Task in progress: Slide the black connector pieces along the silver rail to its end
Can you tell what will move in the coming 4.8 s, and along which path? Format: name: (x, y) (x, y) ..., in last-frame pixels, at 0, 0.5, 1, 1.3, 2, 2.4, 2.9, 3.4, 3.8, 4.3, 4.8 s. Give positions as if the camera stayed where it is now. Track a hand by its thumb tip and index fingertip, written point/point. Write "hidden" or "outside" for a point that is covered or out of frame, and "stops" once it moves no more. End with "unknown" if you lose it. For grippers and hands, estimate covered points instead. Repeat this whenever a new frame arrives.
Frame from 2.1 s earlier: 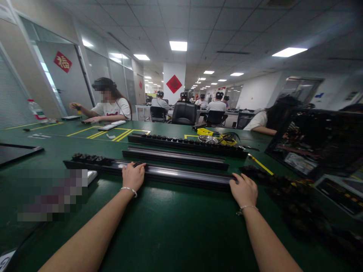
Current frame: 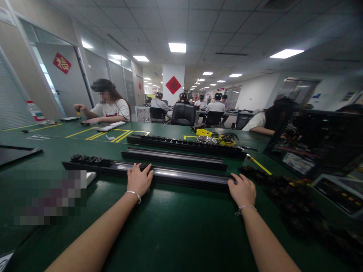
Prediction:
black connector piece: (143, 166) (144, 167) (145, 167) (146, 167) (148, 167) (149, 167) (151, 167) (153, 168) (154, 168) (155, 170) (157, 170)

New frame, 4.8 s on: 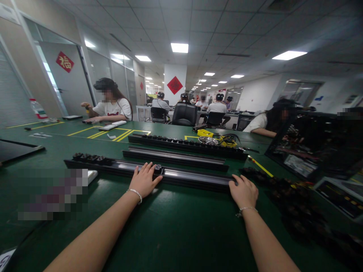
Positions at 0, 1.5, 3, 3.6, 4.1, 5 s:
black connector piece: (158, 169) (161, 169) (164, 170) (165, 170) stops
left hand: (161, 176)/(156, 165) (164, 178)/(159, 167) (166, 179)/(161, 167) stops
right hand: (233, 181)/(234, 176) (203, 186)/(203, 176) (205, 190)/(203, 176) stops

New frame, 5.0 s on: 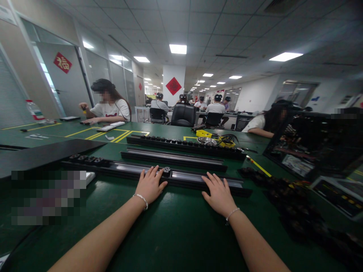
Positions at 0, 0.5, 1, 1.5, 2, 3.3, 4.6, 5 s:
black connector piece: (167, 171) (167, 172) (169, 172) (170, 172) (171, 173) (173, 173) (177, 173) (177, 173)

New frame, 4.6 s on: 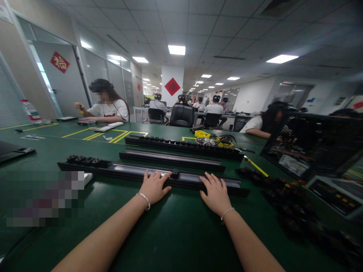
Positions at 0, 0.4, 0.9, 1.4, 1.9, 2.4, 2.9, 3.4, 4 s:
black connector piece: (175, 174) (176, 174) (177, 174) (178, 174) (180, 174) (181, 175) (182, 175) (184, 175) (186, 176)
left hand: (170, 187)/(171, 173) (174, 189)/(173, 175) (174, 189)/(174, 174) (176, 186)/(175, 176) (177, 188)/(177, 175) (177, 188)/(178, 176) (177, 187)/(179, 176) stops
right hand: (203, 191)/(201, 178) (203, 189)/(201, 179) (202, 189)/(201, 179) (202, 189)/(200, 180) (201, 188)/(199, 179) (201, 189)/(199, 179) (201, 189)/(199, 178) (201, 189)/(198, 177) (196, 192)/(190, 179)

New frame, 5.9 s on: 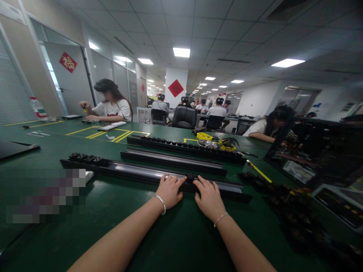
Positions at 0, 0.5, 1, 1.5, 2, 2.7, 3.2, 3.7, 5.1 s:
black connector piece: (190, 179) (190, 179) (191, 179) (193, 179) (195, 180) (197, 180) (199, 180) (202, 180) (210, 182)
right hand: (199, 193)/(193, 183) (199, 193)/(193, 183) (199, 192)/(193, 183) (200, 191)/(195, 184) (202, 189)/(197, 184) (201, 188)/(199, 187) (202, 188)/(202, 189) (203, 187)/(204, 189) (207, 182)/(208, 176)

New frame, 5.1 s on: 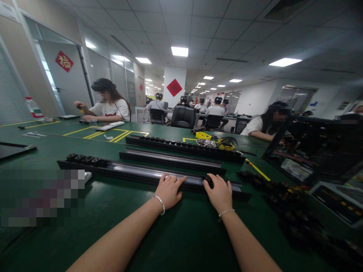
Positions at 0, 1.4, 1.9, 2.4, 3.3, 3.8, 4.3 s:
black connector piece: (209, 181) (219, 182) (221, 181) (225, 182) (234, 182) (237, 183) (242, 184)
right hand: (207, 181)/(208, 175) (216, 182)/(217, 178) (219, 182)/(220, 178) (223, 183)/(224, 178) (230, 184)/(233, 179) (233, 184)/(237, 178) (237, 184)/(245, 179)

